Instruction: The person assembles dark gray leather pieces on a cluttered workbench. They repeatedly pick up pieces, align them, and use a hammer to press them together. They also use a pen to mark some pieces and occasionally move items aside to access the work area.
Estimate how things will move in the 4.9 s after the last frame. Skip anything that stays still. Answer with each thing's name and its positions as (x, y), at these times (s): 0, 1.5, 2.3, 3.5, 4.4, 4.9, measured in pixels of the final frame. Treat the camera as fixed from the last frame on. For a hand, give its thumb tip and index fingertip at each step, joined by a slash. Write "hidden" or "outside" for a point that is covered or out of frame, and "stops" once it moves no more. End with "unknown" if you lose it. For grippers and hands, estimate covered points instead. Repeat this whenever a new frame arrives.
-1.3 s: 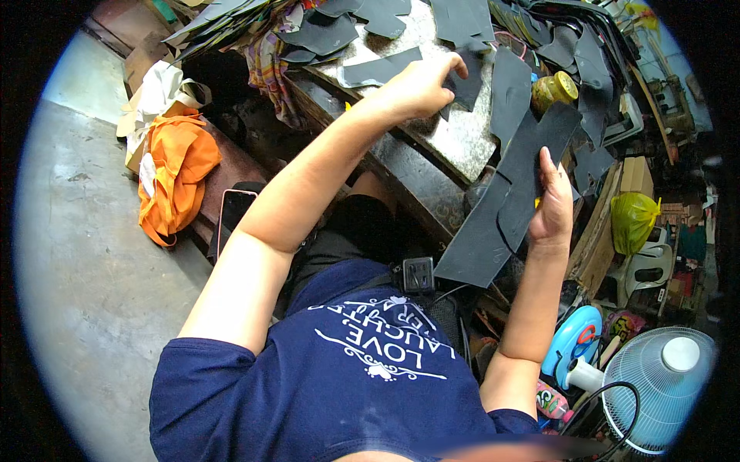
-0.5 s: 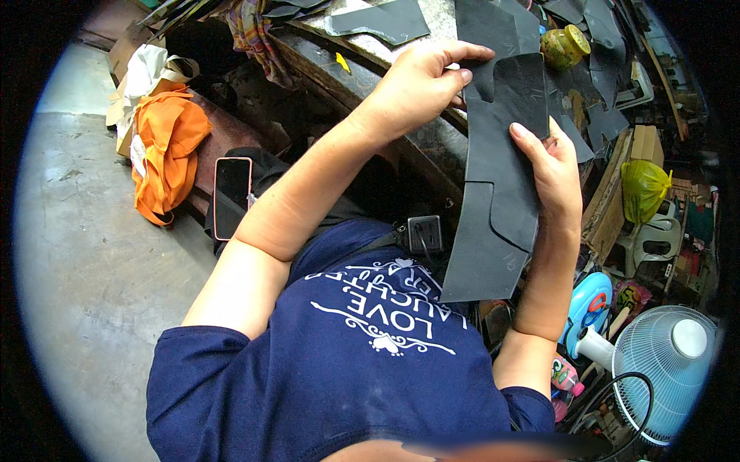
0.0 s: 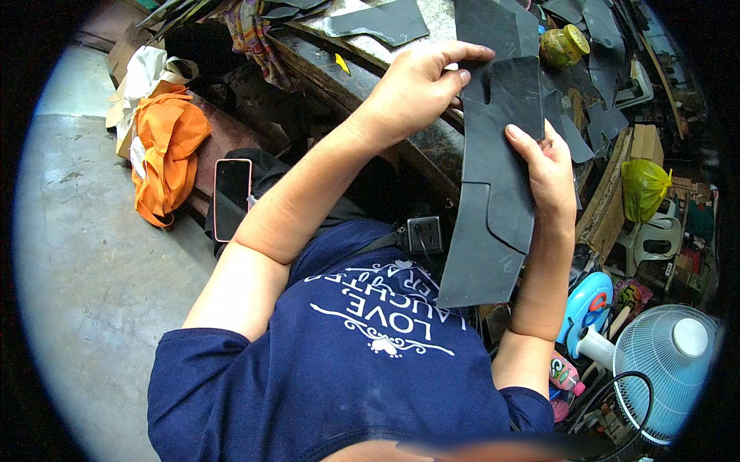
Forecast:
long pieced gray leather panel: (495, 187) (488, 193) (491, 192) (472, 179) (444, 188) (419, 153)
small gray leather piece: (487, 28) (514, 40) (519, 38) (520, 30) (555, 68) (534, 57)
left hand: (465, 73)/(487, 56) (494, 136)/(512, 58) (501, 137)/(518, 58) (513, 83)/(503, 36) (504, 123)/(536, 55) (421, 109)/(418, 94)
right hand: (509, 126)/(503, 108) (532, 118)/(525, 96) (533, 114)/(529, 94) (533, 93)/(527, 113) (527, 99)/(521, 82) (534, 143)/(539, 120)

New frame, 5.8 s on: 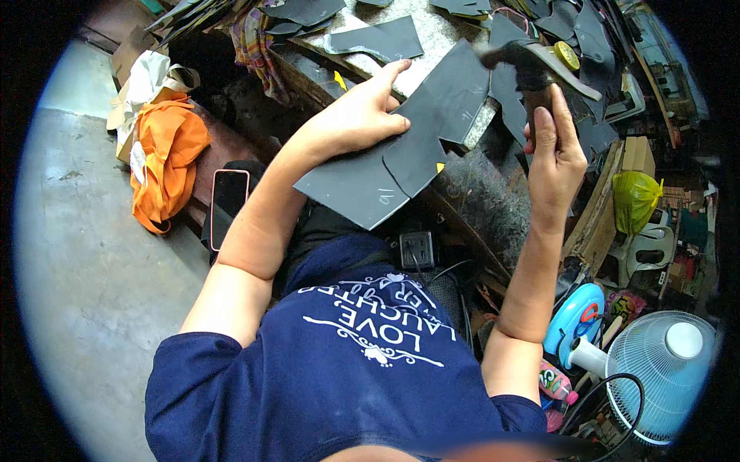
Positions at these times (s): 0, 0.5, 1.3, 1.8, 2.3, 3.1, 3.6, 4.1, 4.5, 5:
long pieced gray leather panel: (391, 159) (396, 153) (429, 127) (432, 103) (442, 94) (440, 79) (487, 51) (475, 52) stops
small gray leather piece: (460, 76) (465, 62) (483, 62) (496, 42) (495, 29) (478, 7) (508, 1) (499, 6) stops
claw hammer: (535, 83) (475, 94) (516, 82) (463, 118) (487, 150) (496, 179) stops
left hand: (405, 124)/(409, 65) (409, 125)/(406, 66) (408, 112)/(410, 59) (418, 80)/(425, 38) (412, 87)/(426, 41) (421, 49)/(431, 6) (472, 39)/(479, 13) (438, 18)/outside (429, 23)/(423, 14) outside
right hand: (538, 112)/(542, 90) (481, 115)/(491, 90) (513, 119)/(525, 97) (473, 130)/(480, 106) (490, 171)/(501, 150) (500, 202)/(511, 184) stops

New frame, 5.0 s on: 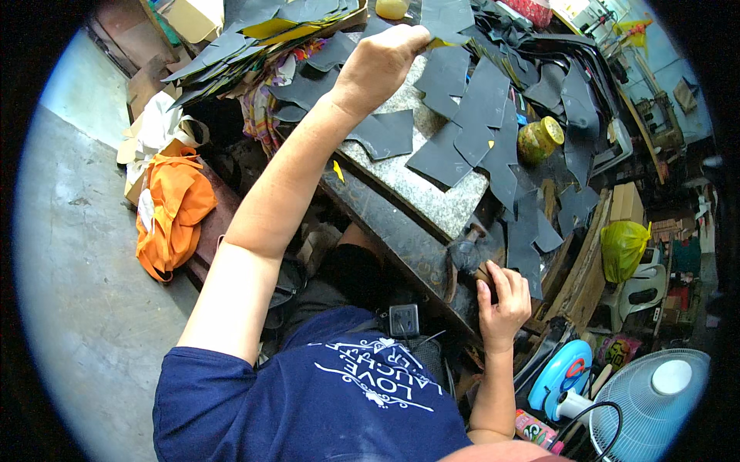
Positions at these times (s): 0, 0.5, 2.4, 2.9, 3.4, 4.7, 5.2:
long pieced gray leather panel: (462, 141) (462, 141) (462, 120) stops
small gray leather piece: (487, 84) (487, 84) (477, 80) hidden hidden (472, 72) (472, 72)
stack of yellow-backed gray leather pieces: (446, 18) (443, 58) (425, 64) (425, 64) (425, 64) (425, 64) (424, 52)
long notched gray leather piece: (528, 237) (528, 237) (528, 237) (528, 237) (527, 237) (514, 245) (513, 241)
left hand: (416, 47)/(421, 41) (426, 103)/(436, 103) (460, 177)/(459, 152) (457, 186)/(456, 174) (458, 185)/(456, 175) (456, 169)/(459, 148) (430, 96)/(424, 89)
right hand: (480, 281)/(491, 264) (479, 281)/(490, 264) (484, 282)/(494, 268) (564, 285)/(566, 283) (550, 231)/(557, 221) (535, 285)/(539, 272) (534, 285)/(534, 277)

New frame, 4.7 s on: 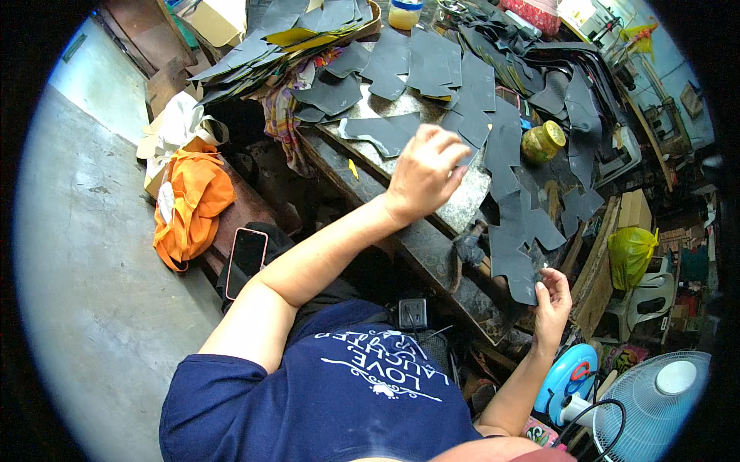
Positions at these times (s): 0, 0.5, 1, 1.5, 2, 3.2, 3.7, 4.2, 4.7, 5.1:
long pieced gray leather panel: (468, 119) (468, 119) (468, 119) (469, 102) (469, 111) (464, 117) stops
long notched gray leather piece: (518, 243) (517, 239) (525, 252) (522, 251) (524, 248) (519, 170) stops
notched gray leather piece: hidden hidden hidden hidden hidden (533, 225) (533, 225) (526, 235) (509, 255) (509, 255)
left hand: (461, 168)/(464, 149) (438, 102)/(434, 95) (426, 97)/(427, 86) (455, 139)/(467, 124) (460, 146)/(464, 134) (459, 139)/(465, 126) (461, 150)/(464, 132) stops
right hand: (539, 283)/(543, 270) (538, 283)/(538, 275) (547, 293)/(554, 282) (556, 286)/(564, 277) (537, 253)/(543, 249) (542, 169)/(542, 159) (568, 240)/(570, 229) (540, 256)/(542, 239) (584, 229)/(585, 231) (592, 199)/(592, 197)

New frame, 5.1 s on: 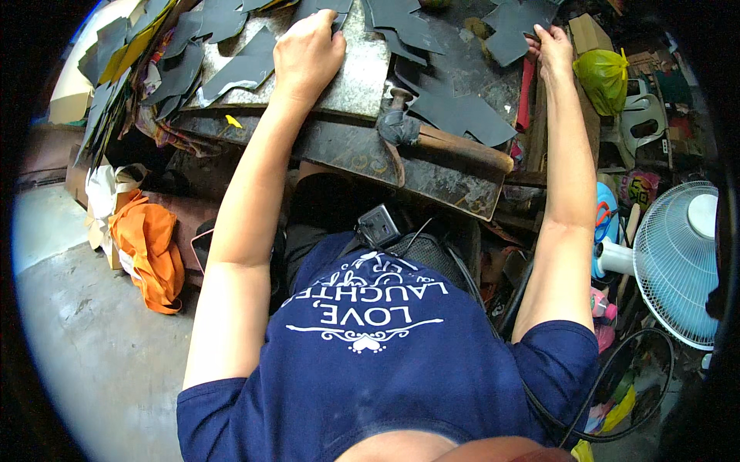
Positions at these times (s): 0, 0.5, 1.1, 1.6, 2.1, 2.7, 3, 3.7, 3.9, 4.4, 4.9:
small gray leather piece with glued edge: (243, 67) (243, 67) (243, 67) (243, 67) (259, 57) (294, 69) (295, 80) (282, 79) (282, 77) (288, 77) (255, 74)
long notched gray leather piece: (405, 17) (405, 17) (405, 17) (405, 17) (405, 17) (405, 17) (405, 17) (405, 17) (405, 17) (412, 21) outside
notched gray leather piece: (460, 115) (449, 100) (513, 87) (509, 72) (463, 105) stops
small lobed gray leather piece: (515, 29) (481, 4) stops
left hand: (340, 31)/(332, 14) (341, 32)/(335, 18) (344, 36)/(342, 31) (308, 78)/(305, 55) (261, 90)/(241, 69) (294, 112)/(275, 82) (287, 117)/(272, 81) (289, 117)/(253, 84) (259, 106)/(247, 84) (277, 111)/(263, 81) (272, 117)/(274, 88)
right hand: (533, 25)/(533, 24) (479, 121)/(483, 81) (557, 107)/(557, 92) (541, 109)/(544, 89) (515, 138)/(520, 112) (510, 120)/(514, 100) (489, 127)/(495, 105) (491, 48)/(489, 33) (482, 21)/(478, 9) (438, 40)/(452, 9) (541, 25)/(538, 7)

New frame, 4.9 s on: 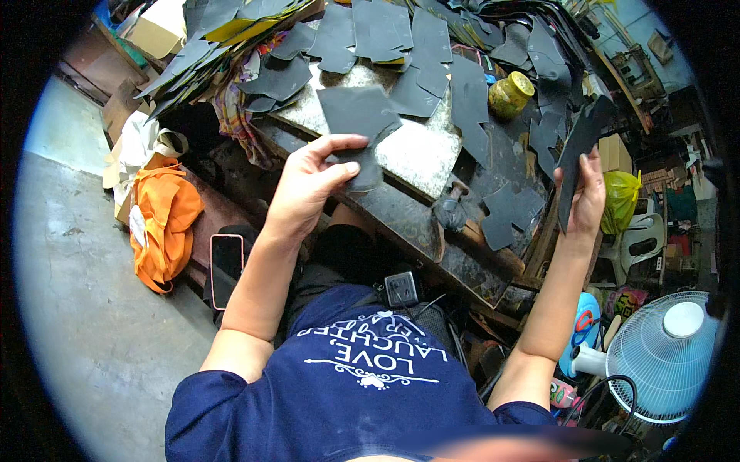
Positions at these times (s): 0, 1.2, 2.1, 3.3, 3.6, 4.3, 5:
claw hammer: (467, 229) hidden hidden hidden hidden (465, 225) (524, 163)
small gray leather piece with glued edge: (358, 121) (435, 106) (459, 133) (476, 149) (522, 147) (423, 117) (429, 121)
long notched gray leather piece: (578, 156) (434, 233) (441, 251) (427, 249) (452, 236) (380, 184) (379, 179)
left hand: (359, 165)/(367, 141) (417, 165)/(432, 141) (432, 212)/(452, 151) (454, 193)/(446, 112) (452, 217)/(456, 178) (365, 180)/(365, 122) (363, 173)/(361, 124)
right hand: (579, 157)/(581, 139) (467, 194)/(472, 181) (476, 186)/(469, 172) (472, 186)/(469, 169) (507, 181)/(508, 166) (473, 245)/(485, 221) (519, 199)/(527, 172)

